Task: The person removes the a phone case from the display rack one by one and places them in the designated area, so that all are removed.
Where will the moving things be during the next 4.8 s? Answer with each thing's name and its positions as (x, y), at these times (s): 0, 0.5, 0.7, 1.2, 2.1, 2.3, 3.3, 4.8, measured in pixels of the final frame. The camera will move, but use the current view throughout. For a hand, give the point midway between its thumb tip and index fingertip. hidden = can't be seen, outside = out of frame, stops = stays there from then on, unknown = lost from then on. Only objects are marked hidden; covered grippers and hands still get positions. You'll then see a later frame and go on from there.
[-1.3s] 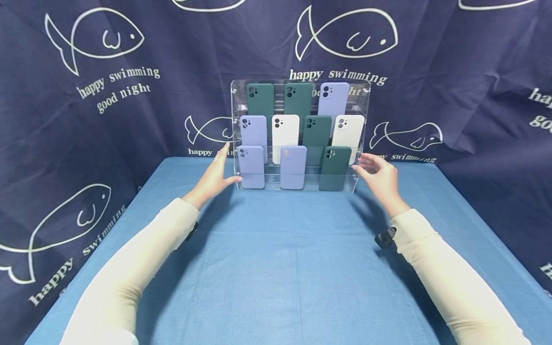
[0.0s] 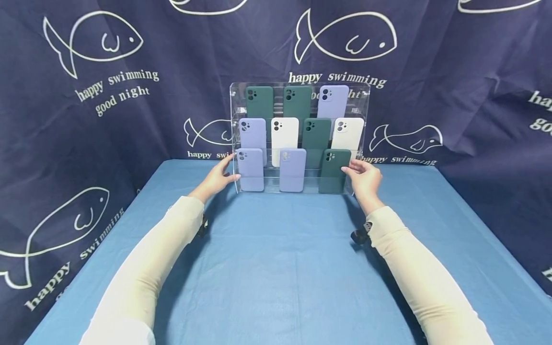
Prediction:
dark green phone case: (335, 171) (334, 170) (333, 171) (334, 170) (342, 153) (342, 151) (306, 165) (265, 193)
right hand: (352, 163) (352, 164) (353, 164) (354, 164) (361, 151) (360, 150) (325, 160) (282, 186)

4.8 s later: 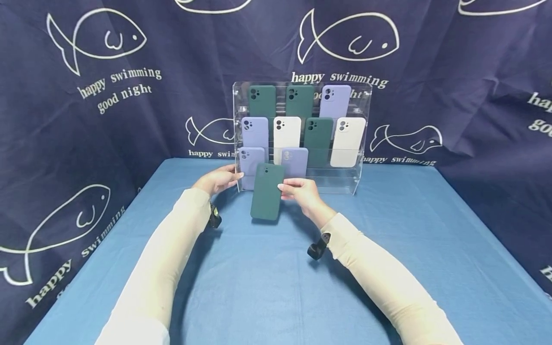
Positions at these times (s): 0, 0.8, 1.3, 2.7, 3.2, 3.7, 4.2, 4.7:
dark green phone case: (267, 192) (251, 202) (242, 207) (239, 211) stops
right hand: (285, 184) (266, 195) (258, 199) (256, 205) (257, 205) (258, 203) (264, 190) (273, 172)

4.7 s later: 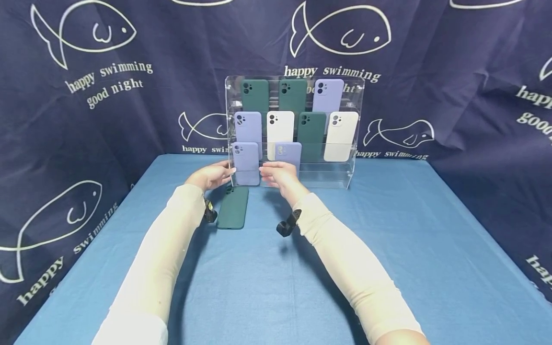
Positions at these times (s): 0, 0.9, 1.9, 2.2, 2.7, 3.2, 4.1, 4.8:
lavender phone case: (288, 158) (288, 158) (288, 164) (288, 163) (289, 158) (289, 150) (281, 155) (271, 179)
right hand: (266, 167) (297, 156) (304, 156) (304, 155) (307, 151) (307, 141) (299, 148) (288, 169)

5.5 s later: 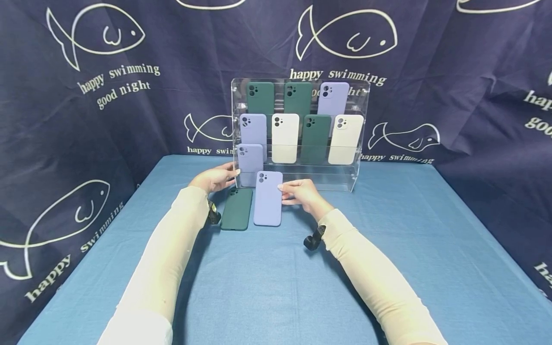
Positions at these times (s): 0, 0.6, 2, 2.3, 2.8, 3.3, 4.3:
lavender phone case: (268, 198) (266, 203) (264, 208) stops
right hand: (284, 187) (282, 195) (281, 201) (281, 200) (283, 198) (281, 189) (275, 159)

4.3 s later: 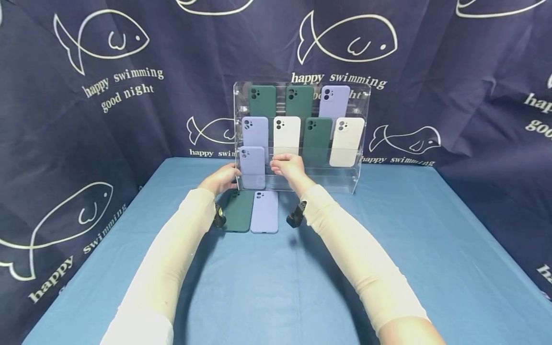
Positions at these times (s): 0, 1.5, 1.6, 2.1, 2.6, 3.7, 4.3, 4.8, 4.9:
lavender phone case: (253, 168) (254, 166) (254, 166) (253, 166) (255, 162) (272, 153) (276, 165) (279, 174) (280, 175)
right hand: (277, 161) (269, 164) (269, 164) (269, 162) (272, 159) (288, 151) (292, 161) (295, 169) (296, 171)

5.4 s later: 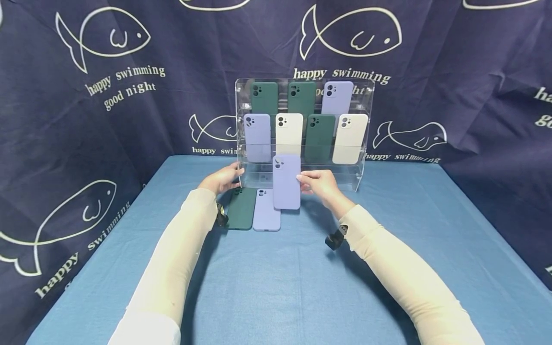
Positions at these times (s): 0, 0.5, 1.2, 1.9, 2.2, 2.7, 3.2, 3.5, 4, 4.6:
lavender phone case: (286, 181) (295, 195) (294, 208) stops
right hand: (303, 176) (310, 188) (310, 202) (309, 204) (309, 205) (308, 206) (310, 205) (313, 199) (324, 174) (351, 137)

